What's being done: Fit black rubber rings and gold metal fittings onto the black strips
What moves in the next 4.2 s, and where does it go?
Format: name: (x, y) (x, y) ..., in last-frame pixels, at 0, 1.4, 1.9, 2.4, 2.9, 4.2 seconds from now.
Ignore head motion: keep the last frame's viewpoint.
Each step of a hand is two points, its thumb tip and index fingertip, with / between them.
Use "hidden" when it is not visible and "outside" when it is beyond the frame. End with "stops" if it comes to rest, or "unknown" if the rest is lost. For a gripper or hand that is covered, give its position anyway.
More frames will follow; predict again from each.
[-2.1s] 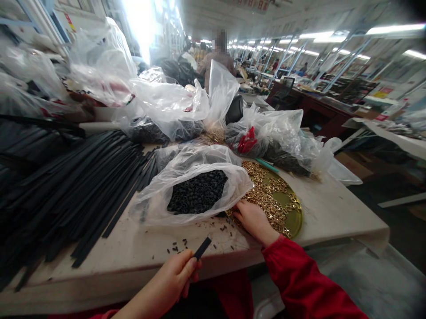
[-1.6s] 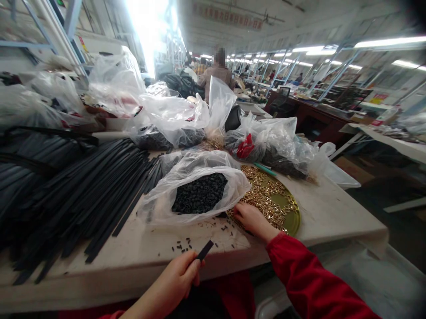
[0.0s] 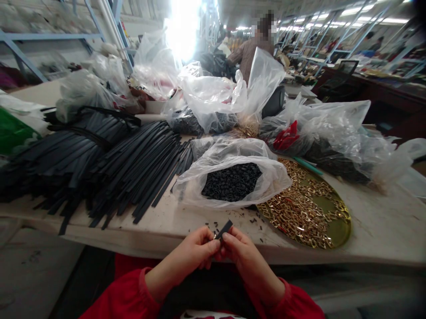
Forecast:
black strip: (222, 232) (212, 227) (210, 225) (210, 220) (210, 230) (211, 227)
black rubber ring: hidden hidden hidden (221, 217) (221, 227) (217, 224)
left hand: (224, 240)/(216, 246) (212, 230)/(217, 228) (211, 228)/(212, 231) (213, 221)/(211, 229) (212, 231)/(211, 241) (212, 227)/(210, 238)
right hand: (222, 234)/(219, 237) (229, 203)/(225, 217) (236, 179)/(234, 179) (219, 218)/(222, 221) (217, 228)/(223, 230) (214, 228)/(218, 224)

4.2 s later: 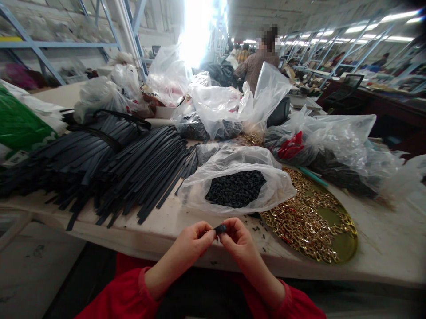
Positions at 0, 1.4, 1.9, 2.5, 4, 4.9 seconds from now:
black strip: (216, 231) (217, 235) (213, 236) (211, 242) (210, 243) (215, 255)
gold metal clasp: hidden hidden hidden hidden (218, 241) (234, 246)
black rubber ring: (222, 229) (223, 233) (221, 230) (220, 239) (222, 249) (216, 253)
left hand: (217, 232)/(214, 243) (216, 236)/(212, 247) (214, 235)/(212, 247) (213, 243)/(212, 255) (219, 245)/(212, 243) (214, 264)/(227, 254)
right hand: (219, 232)/(222, 229) (227, 232)/(222, 230) (224, 230)/(226, 231) (224, 237)/(225, 241) (221, 248)/(220, 248) (219, 248)/(223, 250)

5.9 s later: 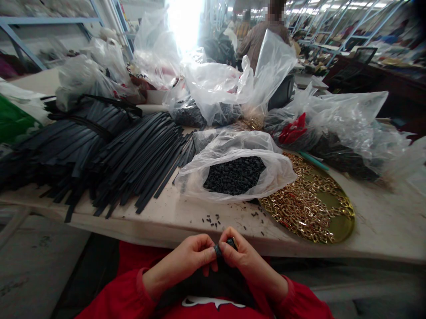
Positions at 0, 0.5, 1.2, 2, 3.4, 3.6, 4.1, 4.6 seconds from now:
black strip: (217, 252) (216, 252) (188, 237) (203, 207) (199, 204) stops
black strip: hidden hidden hidden (175, 160) (198, 220) (200, 223) (200, 203) (202, 211)
gold metal clasp: (234, 243) (234, 247) (219, 228) hidden (240, 208) (240, 208) hidden hidden
black rubber ring: (218, 251) (218, 251) (216, 230) hidden (230, 207) (230, 207) hidden hidden
black rubber ring: hidden hidden hidden hidden hidden hidden (222, 198) (216, 211)
left hand: (222, 249)/(216, 258) (219, 258)/(217, 272) (213, 235)/(212, 238) (171, 169)/(168, 169) (209, 211)/(213, 211) (210, 213)/(214, 212) (211, 202)/(211, 210) (210, 212)/(208, 216)
right hand: (220, 243)/(224, 248) (221, 247)/(221, 251) (222, 225)/(215, 224) (240, 210)/(241, 205) (243, 183)/(239, 185) (244, 179)/(238, 179) (223, 204)/(224, 196) (213, 215)/(219, 218)

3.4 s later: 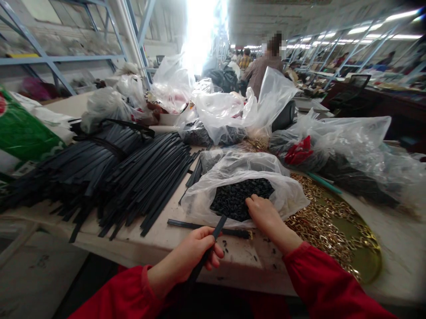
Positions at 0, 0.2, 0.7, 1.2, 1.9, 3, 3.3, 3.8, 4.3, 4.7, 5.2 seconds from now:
black strip: (207, 248) (209, 251) (209, 229) (211, 238) (188, 255) (220, 256) (222, 255) (229, 248) (230, 263) stops
black rubber ring: hidden hidden (232, 225) (226, 239) (227, 242) (223, 256) (225, 255) (226, 250) hidden hidden hidden
left hand: (218, 238)/(223, 238) (220, 241)/(224, 239) (221, 230)/(221, 237) (219, 239)/(217, 244) (217, 242)/(216, 253) (221, 257)/(224, 269) (223, 258)/(225, 270) (228, 253)/(227, 253) (233, 268)/(232, 277) (232, 268)/(230, 277) (232, 267)/(230, 274)
right hand: (252, 205)/(248, 207) (253, 202)/(247, 201) (234, 232)/(234, 222) (224, 244)/(229, 247) (228, 245)/(226, 245) (226, 258)/(222, 252) (228, 253)/(223, 250) (241, 249)/(239, 244) (298, 221)/(294, 223) (304, 224)/(303, 226) (313, 219)/(310, 219)

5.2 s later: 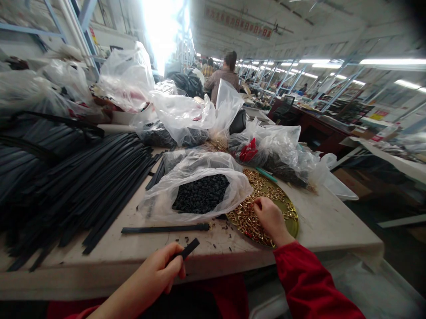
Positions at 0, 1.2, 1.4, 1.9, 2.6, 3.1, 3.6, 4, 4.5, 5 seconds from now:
black strip: (184, 253) (173, 243) (170, 255) (176, 252) (188, 257) (182, 258) (180, 246) (176, 226) (173, 245) (174, 244)
gold metal clasp: (254, 205) (181, 250) (184, 246) (187, 241) (179, 257) (178, 259) hidden hidden hidden hidden
black rubber ring: hidden hidden hidden hidden hidden hidden hidden (194, 214) (186, 240) (186, 237)
left hand: (186, 259)/(185, 267) (176, 249)/(176, 261) (171, 258)/(170, 274) (181, 257)/(182, 266) (184, 258)/(179, 271) (184, 263)/(179, 263) (183, 247)/(182, 252) (179, 228)/(181, 232) (178, 246)/(184, 245) (177, 245)/(179, 250)
right hand: (255, 204)/(254, 205) (183, 250)/(184, 242) (187, 243)/(191, 238) (187, 240)/(188, 241) (186, 253)/(188, 263) (183, 257)/(182, 266) (210, 196)/(210, 198) (195, 214)/(197, 220) (188, 235)/(186, 233) (189, 235)/(189, 230)

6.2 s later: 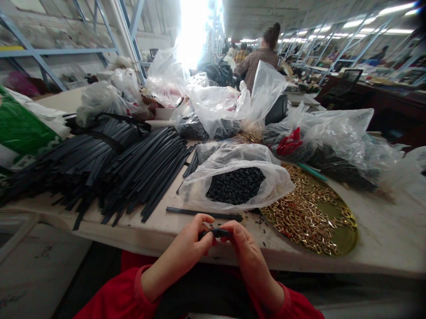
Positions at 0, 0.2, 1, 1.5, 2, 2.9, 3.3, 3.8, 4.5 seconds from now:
black strip: (213, 233) (212, 236) (206, 247) (216, 255) (218, 266) (216, 267) (215, 267) (214, 276) (212, 285)
gold metal clasp: (209, 227) (213, 230) (232, 242) hidden hidden hidden hidden hidden (228, 284)
black rubber ring: (218, 233) (218, 237) (221, 246) (218, 254) (219, 266) (217, 267) (217, 267) (215, 276) (217, 284)
left hand: (214, 233)/(214, 225) (215, 235)/(213, 229) (216, 251)/(216, 252) (218, 258)/(220, 259) (221, 268)/(223, 266) (218, 267)/(216, 286) (218, 273)/(217, 289) (217, 280)/(216, 296) (211, 289)/(208, 306)
right hand: (232, 226)/(221, 234) (222, 234)/(218, 232) (225, 250)/(234, 251) (222, 248)/(222, 251) (222, 264)/(223, 269) (222, 259)/(222, 264) (221, 259)/(221, 264) (220, 270)/(214, 271) (220, 288)/(216, 281)

